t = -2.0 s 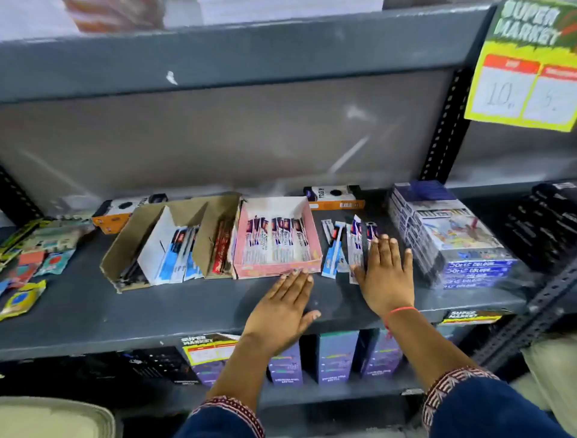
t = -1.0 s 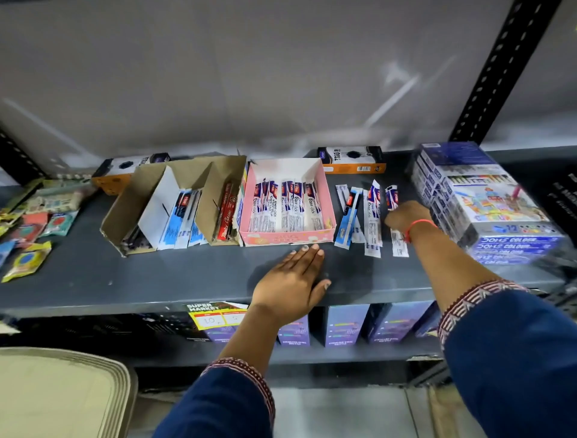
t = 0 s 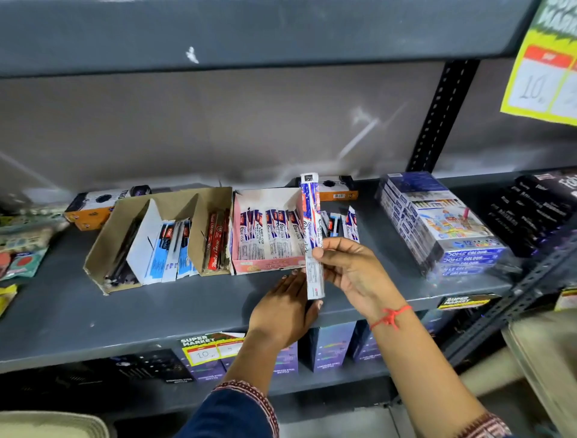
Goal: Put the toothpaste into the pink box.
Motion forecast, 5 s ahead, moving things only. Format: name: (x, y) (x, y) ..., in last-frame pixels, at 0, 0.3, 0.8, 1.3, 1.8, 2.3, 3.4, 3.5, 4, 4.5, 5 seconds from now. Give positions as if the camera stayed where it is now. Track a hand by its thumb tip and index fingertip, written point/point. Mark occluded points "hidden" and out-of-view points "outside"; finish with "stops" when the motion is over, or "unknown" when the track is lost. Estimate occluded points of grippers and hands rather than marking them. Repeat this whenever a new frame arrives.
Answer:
white and purple toothpaste packet: (312, 237) (309, 239) (273, 223) (282, 230) (297, 232) hidden hidden hidden hidden hidden hidden
white and purple toothpaste packet: (352, 228) (352, 228) (352, 228) (352, 228) (362, 243) (361, 219) (298, 212) (308, 212) (294, 224) (298, 231) (298, 231)
left hand: (318, 300)/(308, 275) (318, 297)/(308, 271) (318, 315)/(309, 287) (316, 307)/(311, 288) (314, 292)/(310, 263) (316, 291)/(313, 261) (315, 292)/(310, 263) (317, 303)/(311, 280) (319, 319)/(313, 290) (318, 306)/(315, 292) (322, 320)/(317, 296)
right hand: (310, 256)/(314, 250) (305, 259)/(310, 252) (278, 225)/(276, 220) (290, 216)/(286, 221) (373, 252)/(374, 246) (360, 241)/(360, 239) (296, 244)/(295, 242) (304, 240)/(304, 237) (302, 232)/(294, 228) (318, 224)/(307, 221) (354, 255)/(352, 258)

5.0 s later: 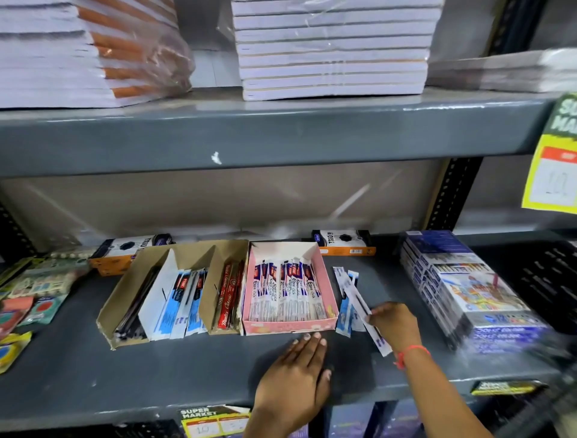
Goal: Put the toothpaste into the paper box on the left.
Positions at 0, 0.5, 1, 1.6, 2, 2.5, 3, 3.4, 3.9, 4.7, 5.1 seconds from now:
white and purple toothpaste packet: (364, 312) (365, 300) (380, 300) (351, 293) (334, 298) (300, 280) (293, 290) (299, 291) hidden hidden hidden
light blue toothpaste packet: (347, 304) (347, 304) (347, 304) (347, 304) (347, 304) (347, 304) (347, 304) (347, 304) (348, 302) (372, 312) (375, 308)
left hand: (336, 399)/(331, 366) (330, 365)/(327, 328) (328, 365)/(325, 329) (331, 390)/(327, 363) (334, 393)/(327, 366) (335, 391)/(329, 359) (329, 386)/(324, 355) (331, 382)/(328, 357) (329, 376)/(326, 346) (328, 364)/(321, 327) (327, 362)/(321, 326)
right hand: (372, 320)/(370, 324) (364, 322)/(365, 316) (373, 291)/(349, 294) (337, 304)/(338, 304) (329, 302)/(322, 295) (300, 294)/(300, 286) (291, 297)/(288, 287) (355, 271)/(347, 262) (353, 314)/(360, 301) (366, 324)/(369, 313) (367, 321)/(372, 314)

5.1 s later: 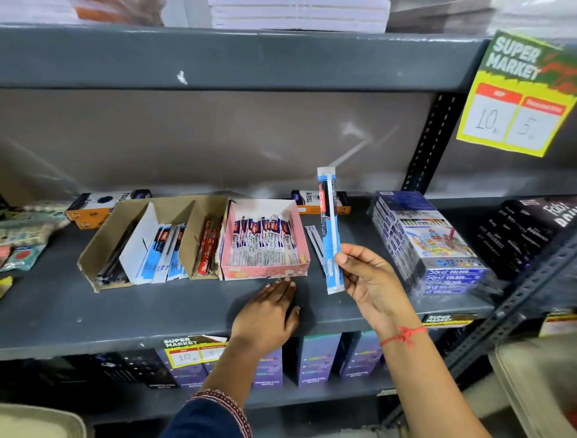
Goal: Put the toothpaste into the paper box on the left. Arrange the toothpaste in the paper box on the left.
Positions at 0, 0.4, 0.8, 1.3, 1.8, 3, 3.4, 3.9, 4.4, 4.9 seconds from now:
light blue toothpaste packet: (330, 230) (309, 230) (193, 245) (130, 247) (136, 253) (158, 252) (176, 252) (176, 252) hidden hidden
light blue toothpaste packet: (317, 248) (317, 248) (317, 248) (317, 248) (317, 248) (317, 248) (317, 248) (315, 248) (318, 243) (287, 234)
left hand: (298, 301)/(295, 271) (283, 307)/(269, 273) (187, 321)/(165, 289) (140, 310)/(116, 281) (132, 318)/(125, 310) (134, 319)/(121, 302) (152, 309)/(119, 288) (227, 302)/(190, 283) stops
right hand: (332, 259)/(336, 252) (310, 255)/(314, 248) (216, 263)/(217, 252) (163, 259)/(155, 252) (166, 268)/(153, 260) (164, 266)/(158, 262) (238, 241)/(237, 235) (316, 265)/(326, 262) (338, 258)/(335, 248) (293, 264)/(291, 253)

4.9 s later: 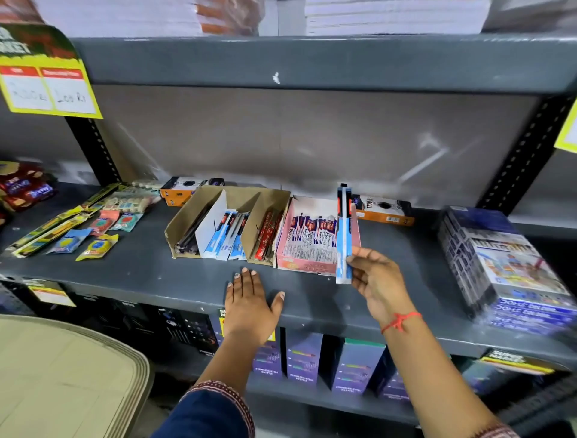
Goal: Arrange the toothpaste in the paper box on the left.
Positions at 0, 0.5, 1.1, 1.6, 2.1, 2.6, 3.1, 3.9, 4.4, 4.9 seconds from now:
light blue toothpaste packet: (343, 234) (319, 241) (229, 252) (226, 236) (235, 230) (234, 229) (233, 229) (222, 227) (224, 233) (226, 231)
left hand: (279, 290)/(250, 266) (278, 290)/(249, 265) (203, 283)/(180, 263) (189, 270)/(164, 251) (189, 268)/(164, 248) stops
right hand: (345, 263)/(345, 252) (323, 267)/(322, 259) (233, 272)/(227, 264) (232, 252)/(227, 243) (232, 240)/(241, 239) (233, 245)/(239, 238) (220, 258)/(230, 250) (229, 247)/(229, 239) (229, 261)/(224, 253) (234, 254)/(232, 249)

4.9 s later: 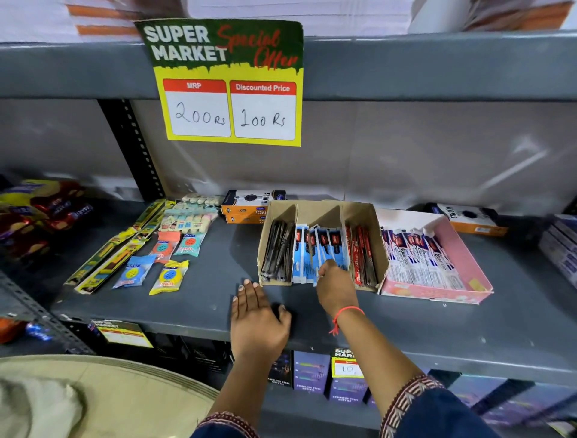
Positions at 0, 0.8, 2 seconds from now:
right hand: (332, 280)/(322, 273) (333, 294)/(321, 274) (330, 293)/(326, 264)

